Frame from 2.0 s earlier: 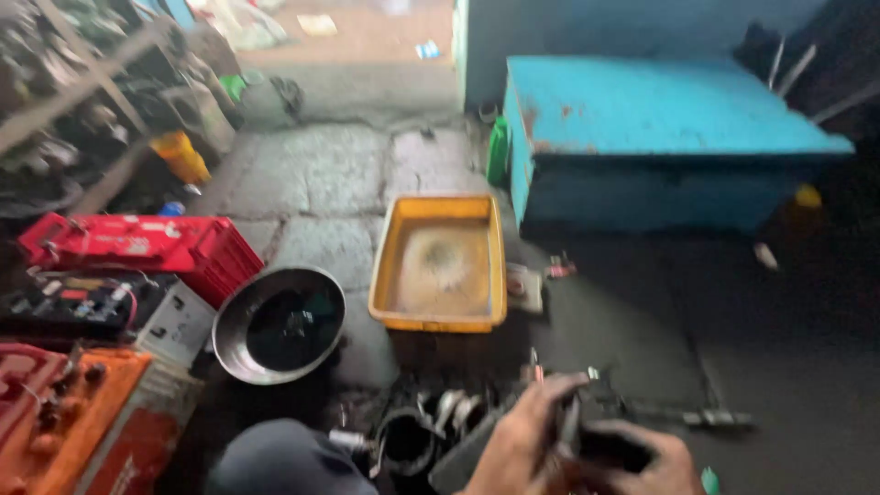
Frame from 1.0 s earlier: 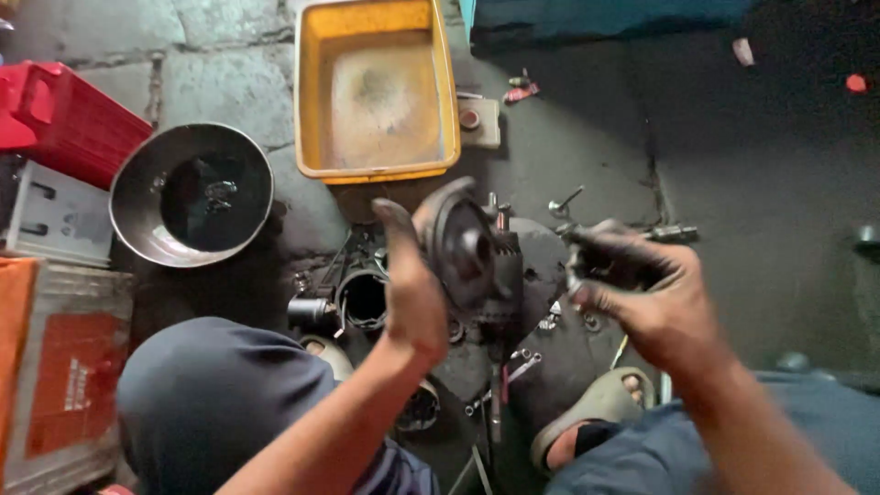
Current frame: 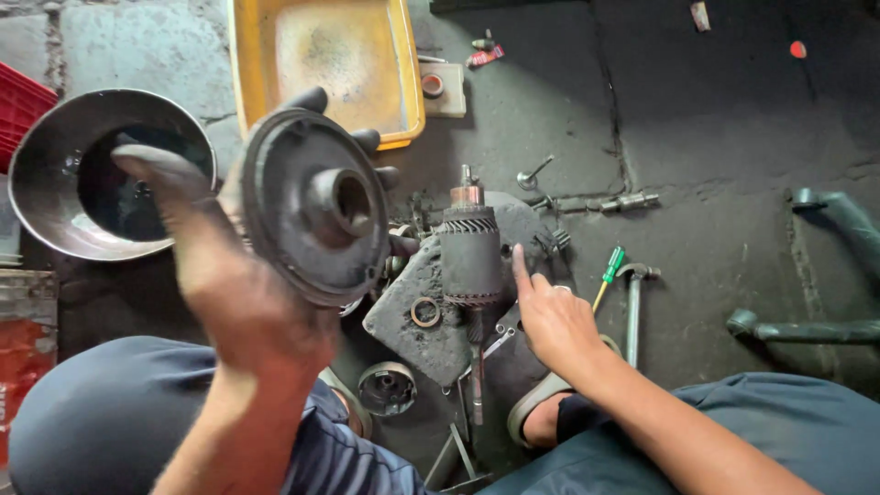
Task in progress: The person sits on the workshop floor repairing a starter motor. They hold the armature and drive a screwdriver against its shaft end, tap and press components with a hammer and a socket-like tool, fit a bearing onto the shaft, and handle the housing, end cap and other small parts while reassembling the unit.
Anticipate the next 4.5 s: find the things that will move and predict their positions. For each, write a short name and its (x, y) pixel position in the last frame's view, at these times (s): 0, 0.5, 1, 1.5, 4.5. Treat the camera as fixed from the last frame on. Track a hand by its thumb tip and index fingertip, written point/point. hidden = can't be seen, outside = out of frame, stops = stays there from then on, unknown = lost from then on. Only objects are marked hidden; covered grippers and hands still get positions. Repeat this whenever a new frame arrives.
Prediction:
round metal end plate with central hub: (319, 206) (354, 221) (439, 274) (480, 282) hidden
left hand: (101, 170)/(294, 98) (202, 175)/(350, 124) (329, 207)/(455, 186) (410, 242)/(502, 210) unknown
right hand: (538, 315)/(523, 246) (527, 312)/(528, 287) (523, 313)/(517, 255) (502, 331)/(510, 266) unknown

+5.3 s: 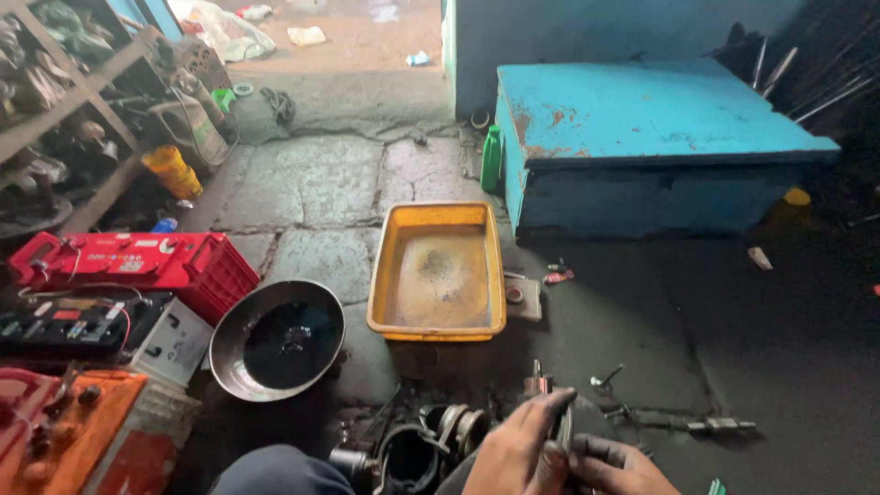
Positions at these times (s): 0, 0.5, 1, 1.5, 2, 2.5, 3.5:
left hand: (561, 440)/(563, 390) (545, 416)/(557, 382) (543, 415)/(557, 383) (538, 411)/(556, 381) (530, 404)/(553, 376) (544, 417)/(562, 382) (542, 409)/(563, 384)
right hand: (582, 458)/(564, 449) (558, 489)/(575, 442) (555, 487)/(570, 439) (565, 490)/(573, 441) (558, 476)/(563, 437) (572, 481)/(573, 442) (563, 480)/(580, 424)

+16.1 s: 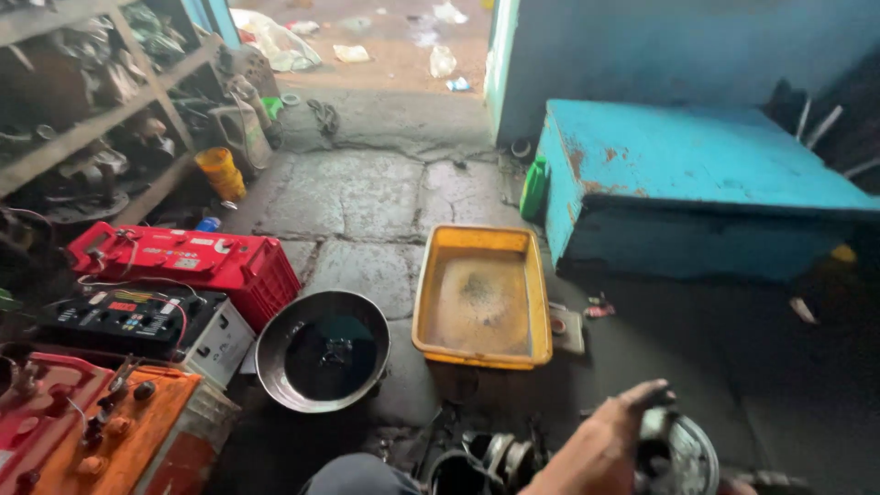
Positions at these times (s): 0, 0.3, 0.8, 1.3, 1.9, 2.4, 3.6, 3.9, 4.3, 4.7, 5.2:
round metal end plate with central hub: (677, 456) (610, 409) (586, 427) (608, 473) (556, 405) (538, 430) (571, 466) (587, 469) (599, 472) (605, 468) (604, 461)
left hand: (658, 454)/(650, 377) (637, 435)/(586, 352) (579, 401)/(574, 388) (576, 437)/(587, 425) (528, 402)/(544, 366) (517, 431)/(534, 391) (537, 440)/(557, 415) (552, 439)/(568, 421) (563, 441)/(574, 422) (570, 432)/(579, 432) (572, 435)/(580, 413)

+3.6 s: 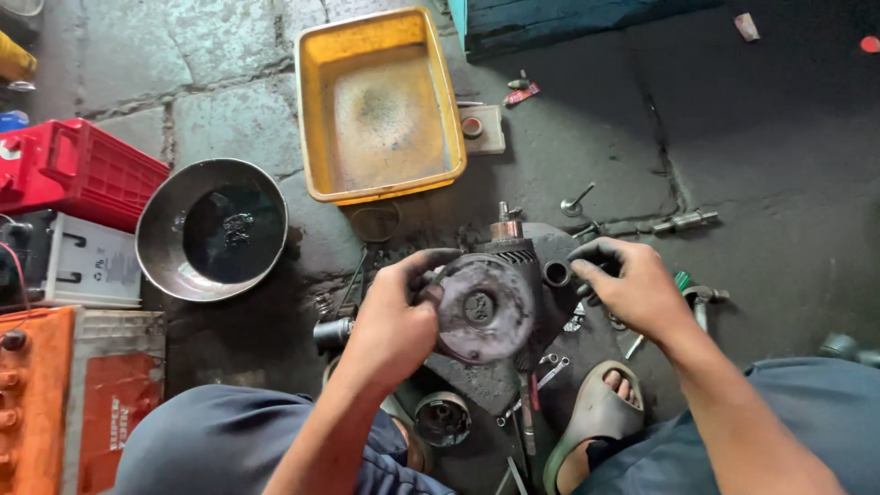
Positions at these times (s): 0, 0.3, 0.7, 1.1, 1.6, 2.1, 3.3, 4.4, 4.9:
round metal end plate with central hub: (480, 307) (497, 306) (514, 300) (521, 293) (517, 288) (498, 283) (402, 334) hidden hidden
left hand: (437, 292)/(458, 255) (452, 287)/(471, 258) (469, 282)/(481, 254) (473, 272)/(487, 265) (474, 277)/(485, 244) (467, 283)/(471, 254) (423, 331)/(416, 304) (434, 277)/(395, 266) unknown
right hand: (578, 268)/(575, 257) (575, 278)/(560, 282) (578, 294)/(545, 301) (583, 280)/(561, 293) (573, 280)/(548, 290) (558, 278)/(541, 281) (581, 358)/(598, 345) unknown

